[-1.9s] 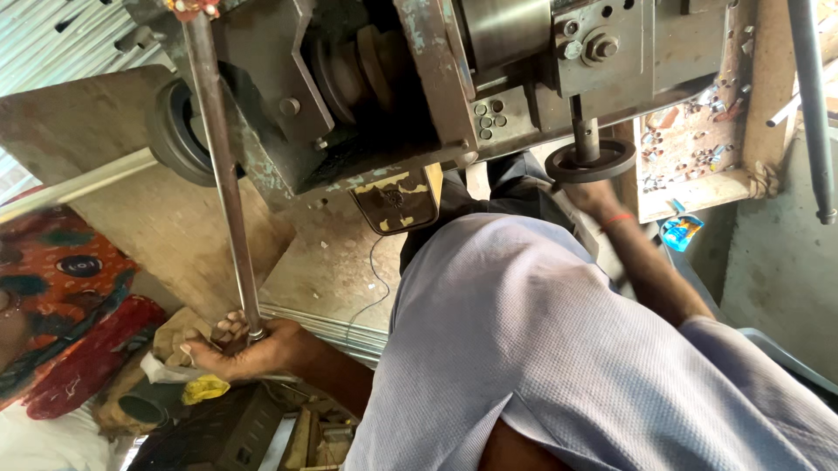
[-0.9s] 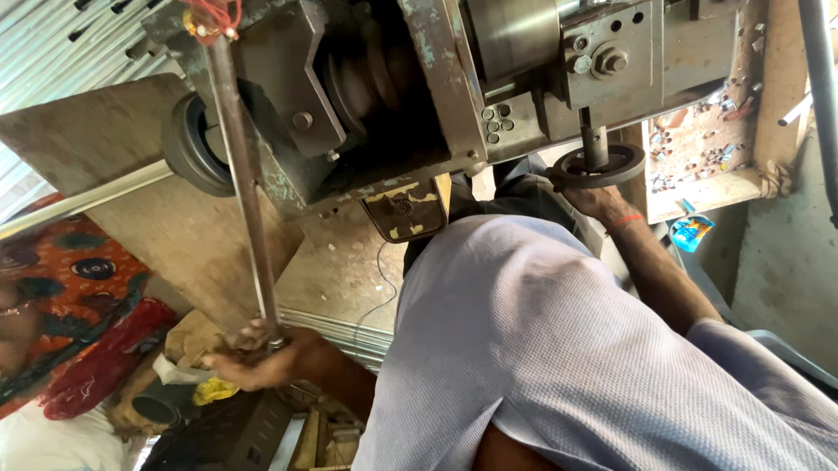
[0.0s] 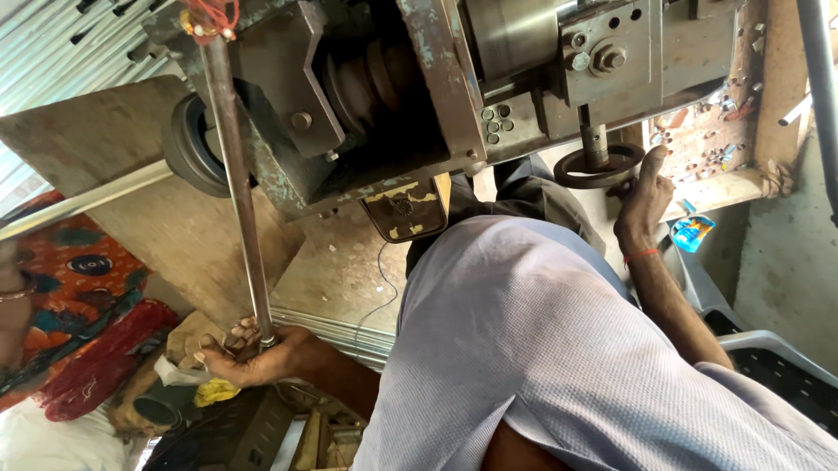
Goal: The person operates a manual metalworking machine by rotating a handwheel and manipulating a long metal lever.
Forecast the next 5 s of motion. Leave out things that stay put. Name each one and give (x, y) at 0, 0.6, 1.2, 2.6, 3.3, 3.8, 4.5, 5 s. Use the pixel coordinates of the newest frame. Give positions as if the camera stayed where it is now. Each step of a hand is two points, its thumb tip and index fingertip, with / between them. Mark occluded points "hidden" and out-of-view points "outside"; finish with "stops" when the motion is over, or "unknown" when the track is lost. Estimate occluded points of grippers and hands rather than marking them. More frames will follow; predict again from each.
left hand: (246, 329)/(209, 347) (224, 361)/(205, 344) (245, 318)/(206, 352) (204, 371)/(199, 339) (233, 336)/(203, 346) (215, 369)/(198, 345) (238, 324)/(202, 362) (210, 361)/(191, 347)
right hand: (665, 150)/(624, 158) (673, 142)/(632, 177) (557, 176)/(564, 174) (625, 160)/(600, 169) (668, 138)/(623, 170) (568, 170)/(568, 173) (559, 179)/(566, 176) (563, 190)/(558, 193)

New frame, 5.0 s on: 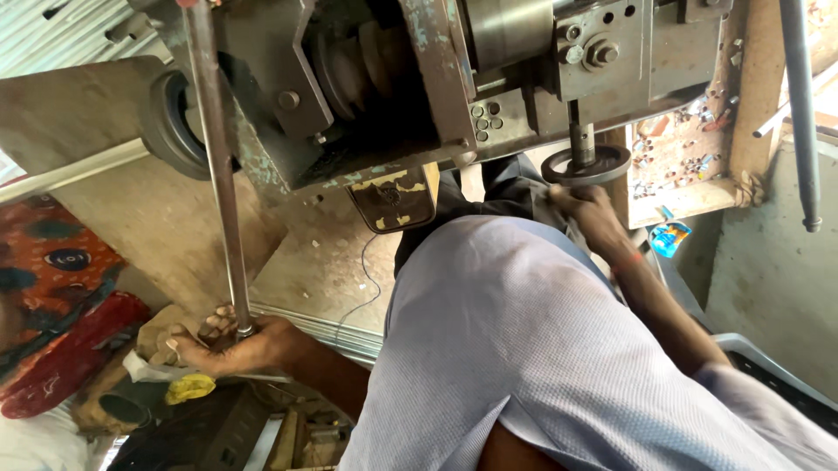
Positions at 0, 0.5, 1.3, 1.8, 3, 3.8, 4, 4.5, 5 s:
left hand: (193, 350)/(173, 334) (191, 355)/(176, 328) (192, 360)/(177, 334) (222, 328)/(181, 346) (201, 351)/(174, 336) (181, 354)/(180, 325) (234, 320)/(195, 335) (229, 312)/(191, 343) (220, 309)/(175, 343)
right hand: (558, 190)/(552, 193) (654, 147)/(607, 171) (547, 180)/(550, 191) (558, 187)/(557, 181) (653, 148)/(608, 160) (643, 150)/(606, 168) (551, 174)/(549, 182) (558, 185)/(560, 180) (592, 179)/(593, 161)

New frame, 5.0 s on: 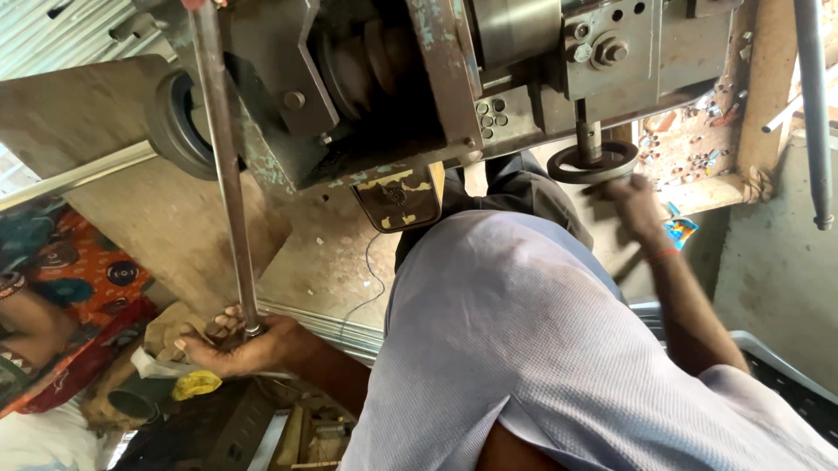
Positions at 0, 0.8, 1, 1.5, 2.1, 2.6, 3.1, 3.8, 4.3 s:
left hand: (222, 307)/(177, 341) (212, 321)/(174, 338) (219, 314)/(182, 334) (219, 313)/(181, 333) (228, 308)/(189, 346) (225, 304)/(179, 338) (225, 304)/(185, 336) (230, 304)/(187, 340) (207, 345)/(177, 337)
right hand: (596, 178)/(596, 160) (662, 145)/(611, 169) (666, 146)/(617, 176) (571, 175)/(571, 189) (582, 182)/(581, 175) (596, 173)/(591, 174) (655, 156)/(612, 158) (669, 143)/(624, 177) (609, 174)/(600, 182)

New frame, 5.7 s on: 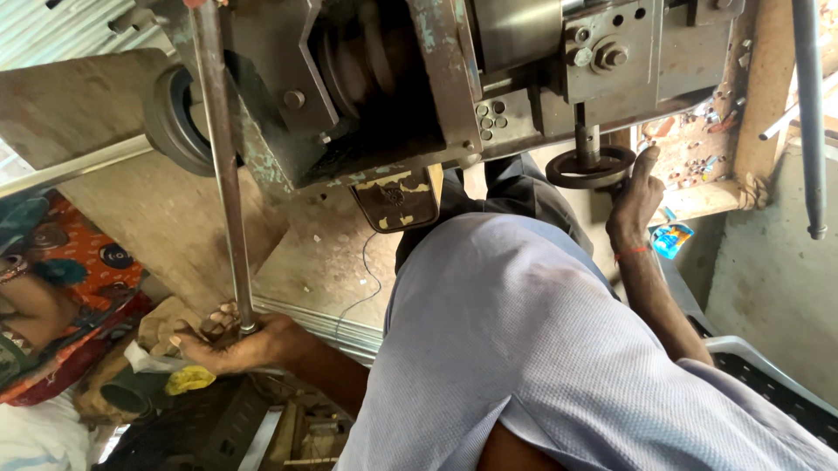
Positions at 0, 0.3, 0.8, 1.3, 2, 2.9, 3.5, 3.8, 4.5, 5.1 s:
left hand: (221, 309)/(185, 340) (226, 304)/(184, 340) (234, 316)/(202, 342) (236, 307)/(186, 341) (222, 310)/(179, 338) (225, 318)/(191, 343) (204, 346)/(177, 334) (217, 316)/(174, 341) (221, 312)/(176, 337) (217, 322)/(180, 336)
right hand: (662, 149)/(611, 152) (664, 150)/(611, 166) (558, 183)/(561, 201) (553, 206)/(558, 201) (592, 173)/(592, 163) (661, 145)/(609, 162) (567, 175)/(568, 176) (561, 200)/(558, 197) (590, 176)/(582, 166) (665, 146)/(612, 157)

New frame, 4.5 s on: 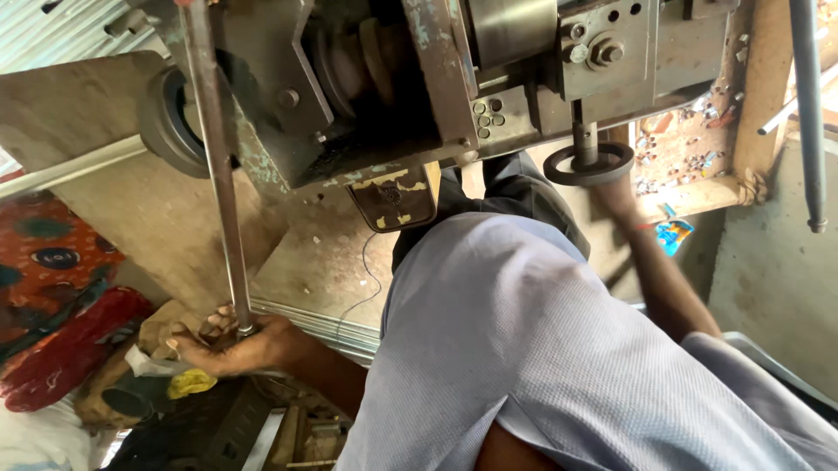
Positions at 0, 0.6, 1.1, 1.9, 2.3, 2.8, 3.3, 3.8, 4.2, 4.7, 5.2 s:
left hand: (219, 312)/(174, 337) (216, 322)/(179, 336) (197, 354)/(179, 329) (242, 307)/(198, 343) (222, 310)/(177, 339) (226, 308)/(187, 335) (190, 352)/(184, 322) (231, 315)/(195, 332) (222, 311)/(185, 337) (227, 313)/(189, 342) (230, 315)/(189, 341)
right hand: (588, 176)/(581, 166) (664, 145)/(611, 156) (651, 153)/(616, 172) (575, 170)/(577, 160) (597, 185)/(585, 178) (648, 163)/(610, 163) (665, 148)/(613, 164) (549, 177)/(557, 183) (566, 198)/(562, 197) (568, 193)/(561, 185) (618, 167)/(589, 184)

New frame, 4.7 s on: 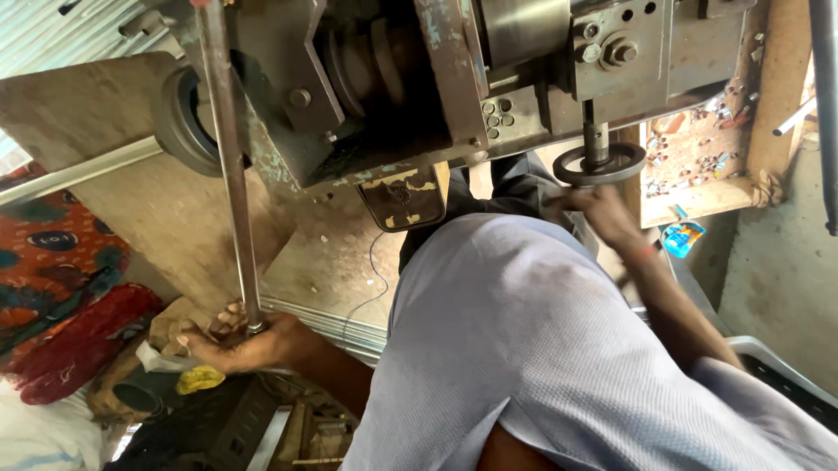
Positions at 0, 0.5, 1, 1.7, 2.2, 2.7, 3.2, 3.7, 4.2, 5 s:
left hand: (233, 309)/(194, 337) (236, 312)/(194, 337) (230, 308)/(199, 333) (234, 309)/(199, 334) (241, 303)/(197, 339) (223, 323)/(189, 327) (205, 350)/(194, 321) (208, 348)/(194, 320) (207, 348)/(194, 322) (249, 303)/(207, 338)
right hand: (575, 190)/(568, 183) (626, 163)/(597, 182) (680, 144)/(627, 156) (565, 176)/(561, 188) (566, 182)/(575, 186) (598, 179)/(589, 171) (663, 155)/(623, 159) (682, 142)/(629, 161) (600, 170)/(602, 174) (583, 170)/(579, 159)

